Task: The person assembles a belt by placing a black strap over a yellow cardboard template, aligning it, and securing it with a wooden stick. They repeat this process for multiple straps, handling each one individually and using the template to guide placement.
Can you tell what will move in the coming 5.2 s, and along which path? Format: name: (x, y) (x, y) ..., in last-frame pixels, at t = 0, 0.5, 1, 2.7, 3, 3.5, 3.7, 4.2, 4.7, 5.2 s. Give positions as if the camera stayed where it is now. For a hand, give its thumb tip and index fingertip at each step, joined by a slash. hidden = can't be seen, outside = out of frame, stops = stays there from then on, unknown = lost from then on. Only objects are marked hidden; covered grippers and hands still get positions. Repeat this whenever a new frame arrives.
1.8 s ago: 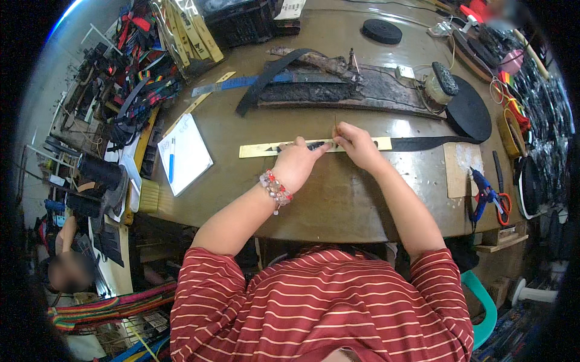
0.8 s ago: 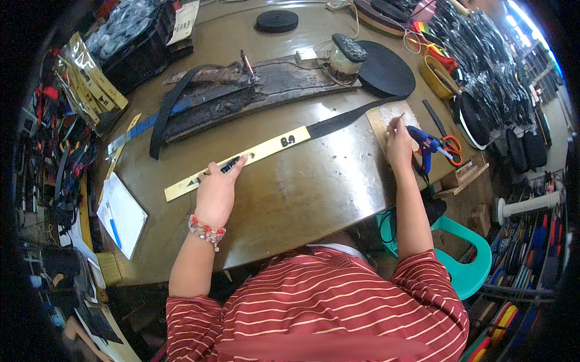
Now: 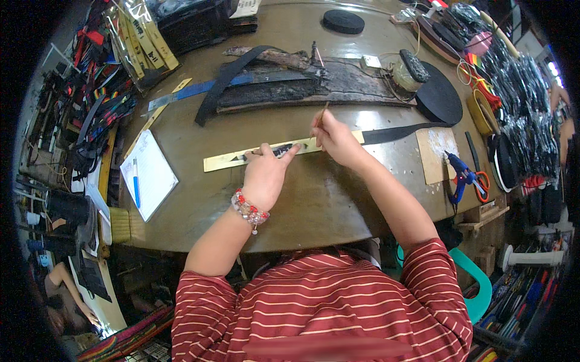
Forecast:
yellow cardboard template: (285, 150) (283, 149) (285, 149) (291, 148) (277, 151) (282, 170) stops
thin wooden stick: (324, 112) (311, 125) (300, 133) (367, 114) (374, 169) (373, 175) stops
cut black strap piece: hidden hidden hidden hidden (225, 157) (261, 115) (236, 126) (223, 92) (222, 97) (276, 40)
left hand: (269, 163)/(296, 144) (269, 163)/(297, 145) (269, 163)/(296, 144) (331, 154)/(346, 138) (308, 142)/(301, 128) (334, 124)/(331, 109) (317, 103)/(307, 101) (308, 59)/(299, 63) (308, 63)/(299, 66) (278, 32)/(271, 36)
right hand: (316, 131)/(319, 126) (307, 139)/(310, 135) (303, 144)/(301, 136) (358, 133)/(358, 127) (383, 171)/(376, 166) (362, 127)/(364, 120) (342, 114)/(343, 104) (329, 59)/(339, 67) (324, 66)/(332, 72) (360, 76)/(364, 76)

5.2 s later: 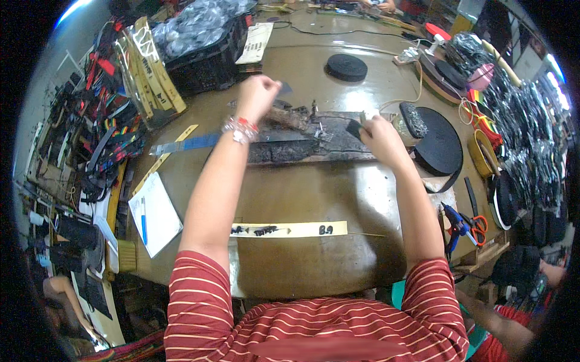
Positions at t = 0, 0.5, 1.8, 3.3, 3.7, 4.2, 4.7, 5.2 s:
large black webbing roll: (438, 142) (438, 142) (425, 222) (352, 237) (349, 197) (338, 189) (345, 186) (341, 194)
cut black strap piece: (279, 90) (228, 128) stops
left hand: (280, 85)/(274, 88) (376, 168)/(380, 165) (284, 231)/(291, 226) (310, 208)/(306, 209) (279, 184)/(275, 182) (310, 183)/(311, 172) (324, 189)/(326, 175) (331, 189)/(333, 176)
right hand: (359, 133)/(363, 131) (377, 143)/(383, 142) (467, 243)/(476, 217) (395, 233)/(405, 218) (420, 203)/(438, 177) (421, 125)/(418, 119) (405, 104)/(406, 103) (361, 166)/(363, 166)

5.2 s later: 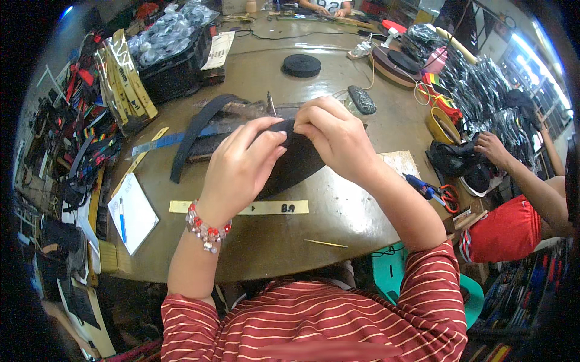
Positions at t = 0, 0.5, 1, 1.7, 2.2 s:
large black webbing roll: (292, 158) (288, 164) (255, 164) (330, 132) (488, 339)
left hand: (279, 151)/(278, 138) (273, 144)/(270, 133) (218, 167)/(198, 136) (254, 93)/(268, 94) (387, 239)/(394, 233)
right hand: (302, 127)/(303, 126) (336, 202)/(334, 193) (361, 182)/(363, 182) (415, 180)/(383, 150) outside

